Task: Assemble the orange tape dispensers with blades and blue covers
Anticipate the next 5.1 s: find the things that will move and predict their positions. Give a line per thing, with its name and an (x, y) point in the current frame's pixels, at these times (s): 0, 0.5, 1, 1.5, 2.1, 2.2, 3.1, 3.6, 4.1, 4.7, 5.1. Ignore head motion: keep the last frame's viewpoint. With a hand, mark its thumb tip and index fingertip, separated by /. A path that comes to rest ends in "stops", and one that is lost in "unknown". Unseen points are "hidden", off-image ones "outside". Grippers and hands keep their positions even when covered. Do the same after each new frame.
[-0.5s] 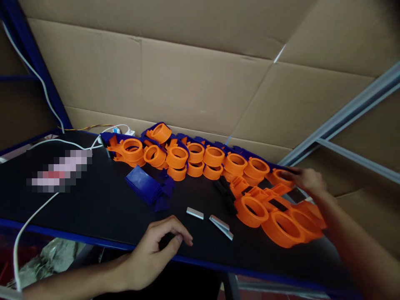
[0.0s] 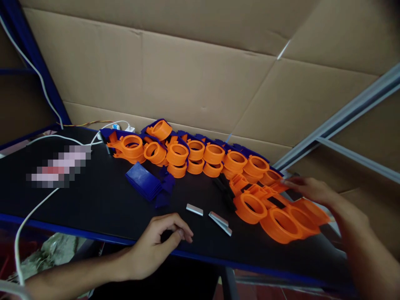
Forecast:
orange tape dispenser body: (310, 210) (303, 185) (194, 263) (161, 260) (168, 265) (169, 267) (151, 281) (145, 270) (152, 264) (159, 263) (177, 264)
serrated metal blade: (221, 226) (221, 226) (216, 218) (213, 213) (199, 218) (192, 216) (192, 234) (187, 220) (185, 209) (183, 204) (183, 203)
black plastic insert: hidden hidden hidden hidden hidden hidden hidden hidden hidden (217, 192) (195, 212)
left hand: (185, 229)/(191, 238) (188, 235)/(194, 239) (187, 245)/(197, 213) (176, 208)/(186, 213) (185, 219)/(189, 217) (187, 221)/(190, 217) (182, 234)/(194, 233) (175, 216)/(189, 224) (175, 209)/(187, 217) (175, 207)/(186, 211) (182, 217)/(187, 209)
right hand: (281, 170)/(293, 180) (292, 167)/(304, 166) (199, 223)/(198, 218) (220, 218)/(216, 215) (206, 221)/(204, 221) (200, 219)/(197, 221) (181, 203)/(170, 196) (186, 208)/(177, 200) (224, 199)/(228, 197) (222, 196)/(215, 188) (206, 216)/(202, 208)

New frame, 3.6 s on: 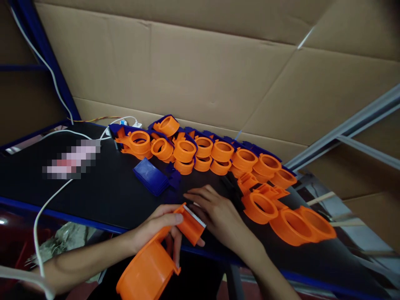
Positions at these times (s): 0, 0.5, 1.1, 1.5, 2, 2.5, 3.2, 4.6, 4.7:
orange tape dispenser body: (153, 262) (159, 257) (167, 256) (185, 259) (185, 259) (163, 252) (160, 252) (164, 254) (165, 255)
serrated metal blade: (195, 217) (193, 206) (191, 200) (191, 200) (189, 200) (173, 189) (167, 188) (176, 192) (177, 193)
black plastic insert: hidden hidden (225, 191) (203, 209) (189, 207) (174, 196) (168, 195) (176, 198) (177, 198)
left hand: (183, 212)/(197, 221) (183, 205)/(195, 214) (183, 203)/(193, 207) (191, 213)/(195, 205) (192, 215)/(193, 208) (171, 195)/(187, 206) (163, 192)/(185, 209) (175, 196)/(180, 205) (179, 201)/(181, 203)
right hand: (194, 204)/(185, 196) (232, 197)/(236, 195) (230, 195)/(223, 186) (214, 213)/(210, 206) (203, 215)/(202, 212) (200, 204)/(193, 196) (186, 212)/(180, 213) (186, 212)/(189, 196) (188, 214)/(190, 198)

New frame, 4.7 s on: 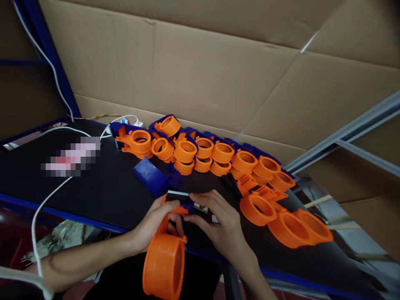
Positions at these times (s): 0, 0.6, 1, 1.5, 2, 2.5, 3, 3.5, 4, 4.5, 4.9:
orange tape dispenser body: (164, 255) (170, 263) (182, 263) (177, 252) (169, 231) (171, 250) (175, 241) (180, 237) (183, 235) (179, 235) (181, 243)
serrated metal blade: (178, 193) (181, 201) (193, 206) (179, 203) (160, 176) (172, 193) hidden hidden hidden (163, 222) (163, 231)
black plastic insert: (177, 198) (180, 208) (192, 213) (183, 208) hidden hidden hidden hidden hidden hidden hidden
small blue side plate: (189, 206) (189, 218) (204, 224) (187, 219) (172, 215) (159, 211) (160, 194) (155, 193) (160, 200) (165, 254) (164, 262)
blue plastic cover: (151, 176) (151, 176) (151, 176) (151, 176) (151, 176) (150, 174) (174, 155) (189, 200) (192, 210) (199, 247) (202, 256)
left hand: (180, 202)/(181, 204) (185, 216)/(187, 206) (181, 218)/(197, 196) (175, 226)/(183, 194) (146, 176)/(179, 184) (157, 192)/(186, 209) (161, 182)/(186, 197) (162, 183)/(182, 183) (173, 201)/(170, 181) (181, 273)/(185, 212) (183, 292)/(189, 218)
right hand: (188, 215)/(191, 199) (193, 223)/(195, 211) (215, 235)/(211, 223) (182, 256)/(180, 251) (195, 180)/(185, 199) (159, 174)/(165, 174) (188, 155)/(188, 155) (215, 225)/(202, 215) (214, 240)/(207, 223) (200, 236)/(194, 228) (205, 242)/(204, 237)

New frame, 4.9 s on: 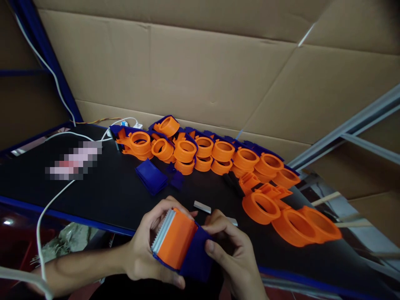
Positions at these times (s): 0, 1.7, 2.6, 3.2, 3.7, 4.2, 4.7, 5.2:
orange tape dispenser body: (176, 242) (296, 168) stops
orange tape dispenser body: (321, 223) (321, 223) (329, 224) (205, 264) (172, 248) (161, 246) (170, 249) (173, 255)
serrated metal blade: hidden (227, 219) (227, 219) (221, 217) (218, 216) (219, 213) (220, 208) (192, 202)
blue plastic cover: (197, 254) (284, 154) (280, 154) stops
left hand: (182, 291)/(188, 217) (198, 230)/(207, 238) (200, 234)/(207, 242) (192, 229)/(204, 207) (177, 192)/(186, 191) (173, 189)/(184, 189) (177, 193)/(185, 190) (187, 203)/(192, 201)
right hand: (205, 242)/(204, 236) (299, 156)/(299, 155) (297, 182)/(300, 181) (203, 221)/(202, 221) (228, 219)/(218, 217) (222, 216)/(224, 219) (222, 209)/(225, 213) (197, 203)/(199, 205)

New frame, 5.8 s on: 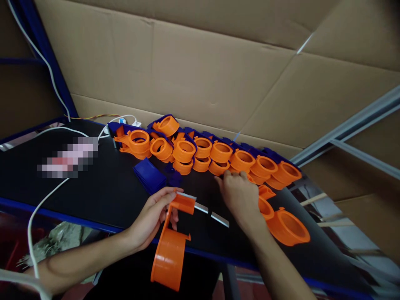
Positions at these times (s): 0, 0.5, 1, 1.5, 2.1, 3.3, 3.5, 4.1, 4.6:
orange tape dispenser body: (169, 249) (174, 245) (186, 239) (187, 242) (189, 247) (160, 247) (160, 248) (167, 244) (166, 246)
serrated metal blade: (186, 195) (184, 192) (182, 187) (182, 189) (183, 191) (168, 187) (170, 188) (165, 186) (168, 187)
black plastic insert: hidden hidden (206, 190) (188, 193) (184, 197) (166, 194) stops
small blue side plate: (175, 179) (175, 179) (175, 179) (175, 179) (175, 179) (175, 180) (176, 181) (187, 190) (182, 194)
left hand: (176, 192)/(182, 190) (173, 189)/(180, 187) (174, 190)/(179, 186) (176, 192)/(180, 187) (180, 199)/(184, 188) (162, 184)/(176, 193) (164, 185)/(175, 193) (173, 197)/(175, 195) (177, 199)/(174, 197)
right hand: (219, 177)/(225, 179) (232, 185)/(226, 180) (215, 197)/(211, 188) (202, 201)/(197, 192) (198, 201)/(197, 201) (181, 185)/(174, 176) (182, 187)/(174, 180) (193, 190)/(187, 183) (179, 204)/(183, 187)

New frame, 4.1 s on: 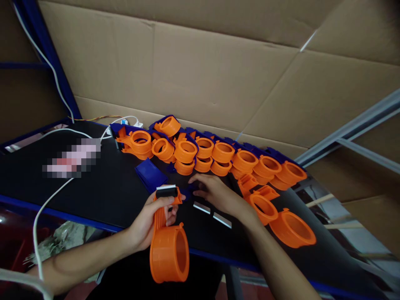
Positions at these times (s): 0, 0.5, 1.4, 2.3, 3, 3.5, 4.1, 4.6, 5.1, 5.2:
orange tape dispenser body: (169, 244) (168, 247) (169, 261) (177, 245) (193, 235) (172, 253) (169, 256) (165, 262) (162, 263) (161, 263)
serrated metal blade: (166, 187) (169, 187) (176, 200) hidden hidden (171, 196) (180, 213) (186, 222) (187, 224) (189, 226)
black plastic insert: (167, 193) (169, 193) (176, 208) (183, 195) hidden hidden hidden hidden hidden hidden
small blue side plate: (189, 190) (183, 195) (186, 214) (186, 204) (173, 211) (161, 216) (170, 233) (178, 238) (179, 239) (180, 241)
left hand: (174, 197)/(177, 195) (178, 199)/(175, 198) (183, 215)/(179, 207) (182, 211)/(183, 188) (157, 182)/(181, 179) (164, 227)/(180, 199) (168, 247)/(188, 207) (176, 253)/(190, 212) (179, 247)/(191, 218) (179, 250)/(192, 222)
right hand: (194, 190)/(189, 184) (181, 205)/(184, 188) (188, 224)/(191, 220) (207, 247)/(202, 233) (193, 209)/(196, 209) (174, 176)/(173, 177) (168, 171)/(170, 174) (196, 240)/(182, 219) (194, 241)/(189, 222) (193, 246)/(194, 225)

